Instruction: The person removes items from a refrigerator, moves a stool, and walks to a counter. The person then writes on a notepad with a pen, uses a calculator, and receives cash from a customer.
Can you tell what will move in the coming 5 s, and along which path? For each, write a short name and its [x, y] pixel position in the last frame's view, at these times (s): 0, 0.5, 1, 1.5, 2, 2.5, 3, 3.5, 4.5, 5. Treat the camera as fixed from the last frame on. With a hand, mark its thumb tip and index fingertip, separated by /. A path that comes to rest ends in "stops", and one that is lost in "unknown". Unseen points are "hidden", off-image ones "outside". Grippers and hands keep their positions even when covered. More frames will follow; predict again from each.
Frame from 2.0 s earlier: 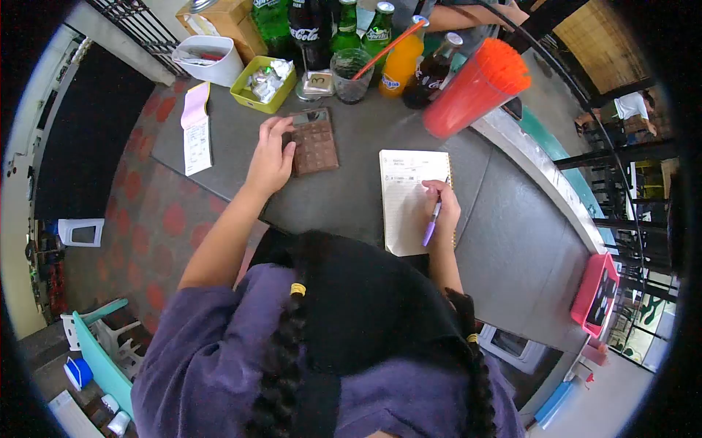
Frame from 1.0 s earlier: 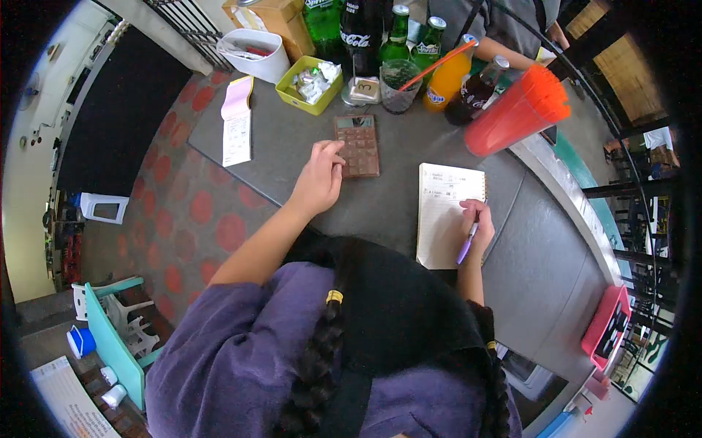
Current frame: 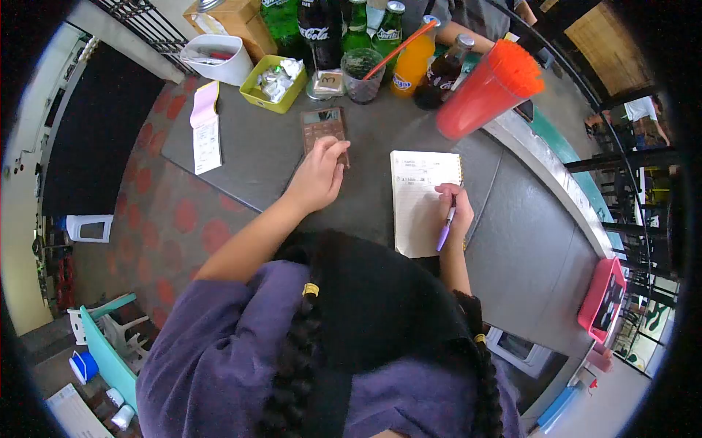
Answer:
purple pen: [446, 226] [446, 226] [446, 226] [445, 225] [446, 225] [445, 225] [454, 229] [472, 204] [466, 197] [465, 196]
left hand: [338, 165]/[346, 142] [342, 169]/[349, 147] [296, 165]/[297, 144] [314, 168]/[321, 145] [323, 154]/[330, 132] [324, 180]/[331, 158] [299, 172]/[288, 147] stops
right hand: [446, 191]/[444, 190] [446, 191]/[444, 190] [446, 190]/[443, 189] [445, 190]/[442, 189] [445, 190]/[442, 190] [444, 190]/[443, 189] [447, 193]/[440, 192] [451, 178]/[455, 191] [445, 179]/[451, 193] [444, 181]/[451, 195]

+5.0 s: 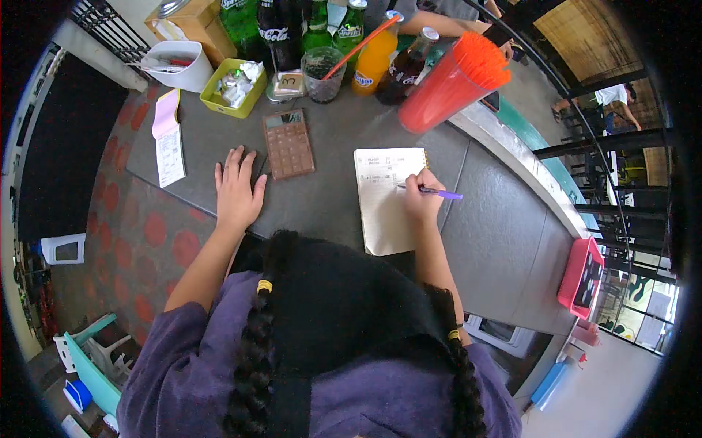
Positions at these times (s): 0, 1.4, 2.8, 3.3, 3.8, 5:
purple pen: [432, 191] [394, 204] stops
right hand: [410, 176]/[418, 189] [430, 216]/[437, 202] [296, 167]/[290, 159] [313, 153]/[306, 144] [295, 168]/[289, 161] [300, 160]/[290, 149]

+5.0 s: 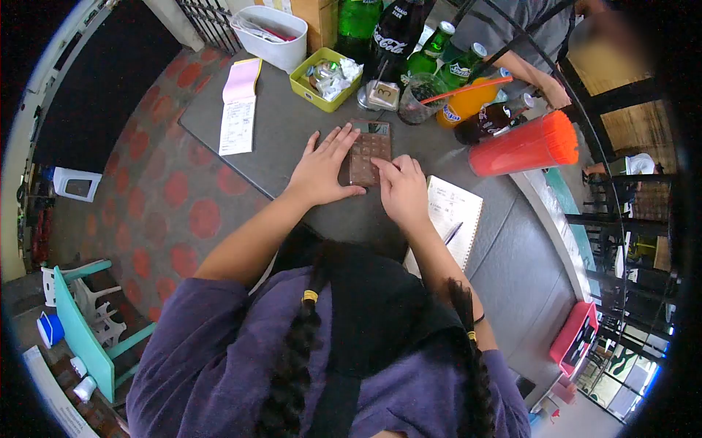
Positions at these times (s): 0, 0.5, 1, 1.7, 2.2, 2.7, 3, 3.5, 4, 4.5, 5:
right hand: [385, 174]/[378, 160] [394, 170]/[389, 155] [388, 183]/[381, 171] [470, 213]/[468, 199] [464, 245]/[472, 235] [458, 246]/[466, 237] [461, 245]/[465, 234] [463, 245]/[460, 239] [466, 251]/[463, 246] [498, 264]/[493, 261] [524, 252]/[522, 248]

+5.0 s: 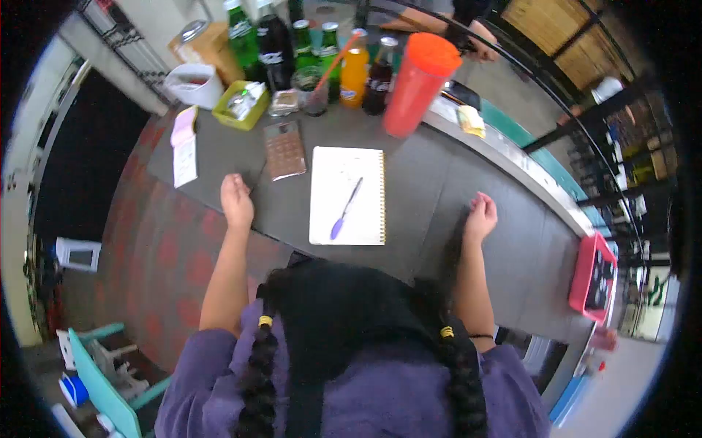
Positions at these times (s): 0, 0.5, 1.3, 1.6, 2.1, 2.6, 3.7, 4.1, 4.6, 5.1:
right hand: [481, 196]/[478, 194] [479, 197]/[476, 194] [475, 196]/[472, 192] [474, 196]/[471, 193] [473, 197]/[470, 194] [473, 196]/[470, 193] [470, 195]/[467, 194] stops

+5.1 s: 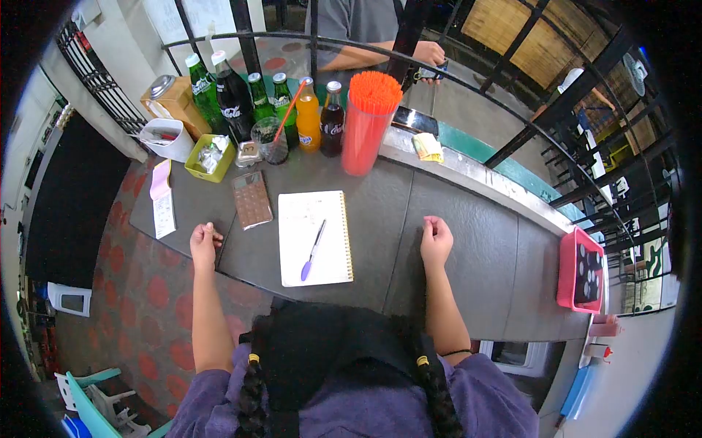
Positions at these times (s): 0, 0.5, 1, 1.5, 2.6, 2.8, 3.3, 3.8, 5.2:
folded yellow and purple banknotes: [428, 147] [428, 147] [428, 147] [428, 147] [421, 148] [423, 149] [426, 151] [393, 169] [189, 248]
left hand: [208, 222]/[211, 233] [194, 222]/[222, 226] [205, 221]/[241, 217] [247, 239]/[239, 236] [233, 257]/[235, 259] [237, 260]/[239, 259] [226, 264]/[228, 264] [242, 255]/[237, 236] [183, 248]/[182, 244]
right hand: [429, 222]/[427, 221] [428, 222]/[426, 220] [428, 221]/[427, 221] [429, 220]/[427, 220] [415, 149]/[426, 132] [415, 147]/[425, 131] [426, 138]/[429, 135] [394, 180]/[397, 176] [236, 198]/[231, 193]

